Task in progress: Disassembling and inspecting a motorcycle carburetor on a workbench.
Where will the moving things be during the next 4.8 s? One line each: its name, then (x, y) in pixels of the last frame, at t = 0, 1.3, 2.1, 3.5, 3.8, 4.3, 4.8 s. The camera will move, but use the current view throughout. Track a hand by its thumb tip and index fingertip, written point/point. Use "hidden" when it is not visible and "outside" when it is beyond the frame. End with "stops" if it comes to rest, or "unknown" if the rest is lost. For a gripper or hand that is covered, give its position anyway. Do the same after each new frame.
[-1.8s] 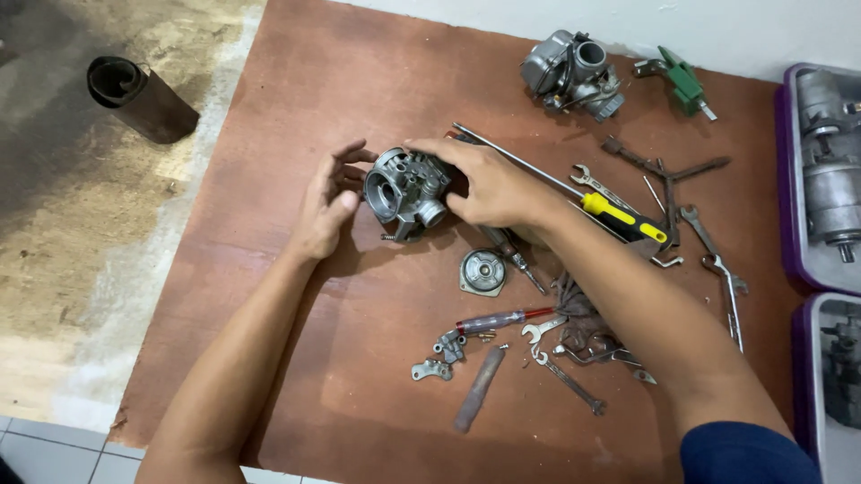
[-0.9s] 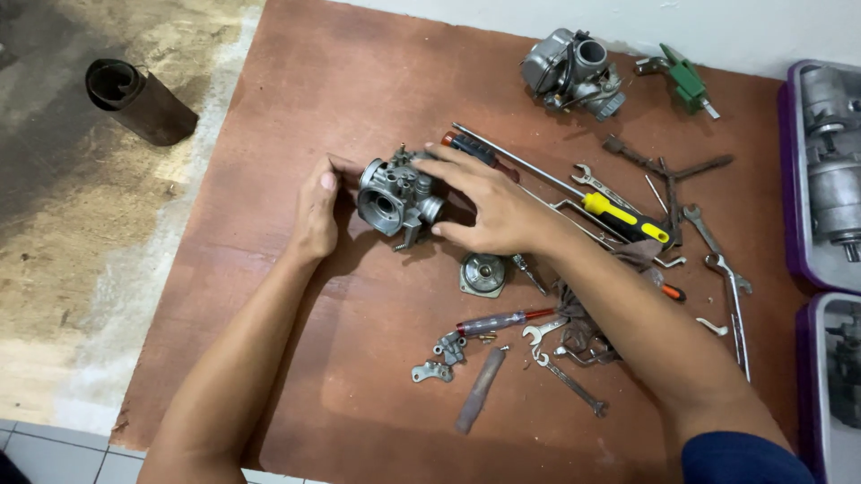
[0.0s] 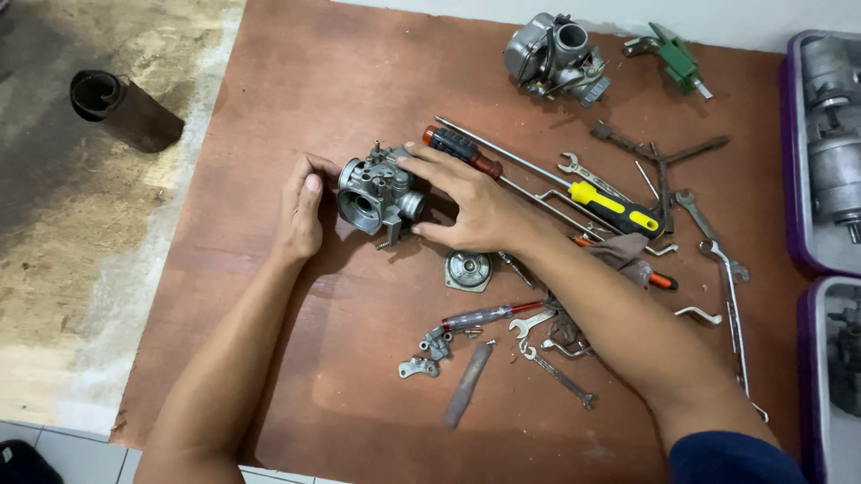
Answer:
partly disassembled silver carburetor body: (379, 195) (382, 197) (381, 203) (376, 220) (377, 218) (382, 208) (382, 209)
left hand: (318, 176)/(343, 170) (327, 200)/(350, 196) (364, 198)/(339, 211) (343, 180)/(349, 209) (344, 180)/(347, 210) (352, 188)/(345, 209) (343, 183)/(343, 208)
right hand: (415, 231)/(398, 161) (417, 216)/(395, 159) (381, 191)/(380, 176) (428, 170)/(402, 159) (431, 170)/(411, 159) (458, 154)/(440, 146) (465, 227)/(471, 212)

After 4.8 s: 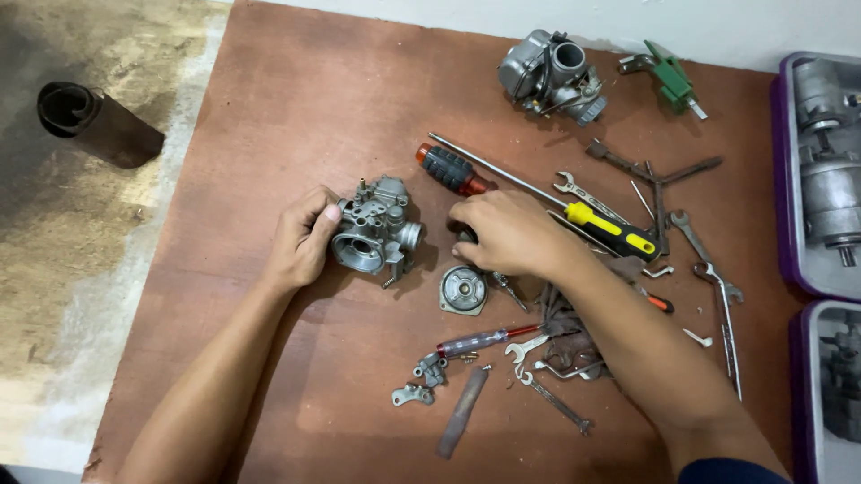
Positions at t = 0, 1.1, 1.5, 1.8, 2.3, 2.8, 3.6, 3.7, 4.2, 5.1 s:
partly disassembled silver carburetor body: (375, 231) (371, 234) (359, 244) (363, 243) (367, 231) (362, 230) (369, 218) (374, 213) stops
left hand: (335, 206)/(335, 230) (322, 197)/(340, 203) (320, 227)/(350, 202) (334, 251)/(361, 197) (367, 283)/(365, 189) (350, 224)/(358, 185) (337, 227)/(351, 168) (340, 227)/(353, 172) (376, 254)/(353, 175) (376, 251)/(356, 174)
right hand: (461, 249)/(466, 233) (404, 252)/(421, 241) (374, 288)/(400, 263) (386, 281)/(416, 259) (383, 291)/(397, 273) (392, 274)/(390, 229) (414, 217)/(408, 180) (420, 213)/(414, 178) (426, 223)/(416, 178) (404, 230)/(412, 177)

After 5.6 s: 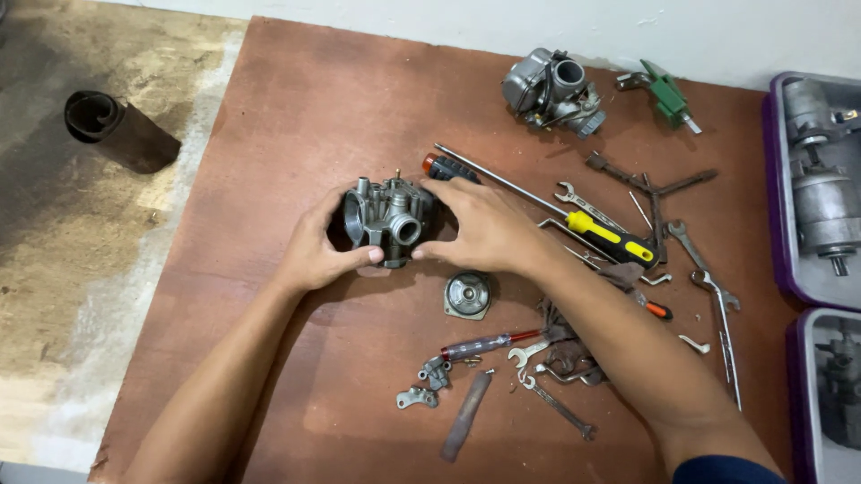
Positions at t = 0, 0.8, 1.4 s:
left hand: (382, 259)/(365, 185) (366, 248)/(362, 185) (365, 237)/(364, 184)
right hand: (419, 259)/(423, 188) (407, 254)/(414, 205) (424, 246)/(418, 212)

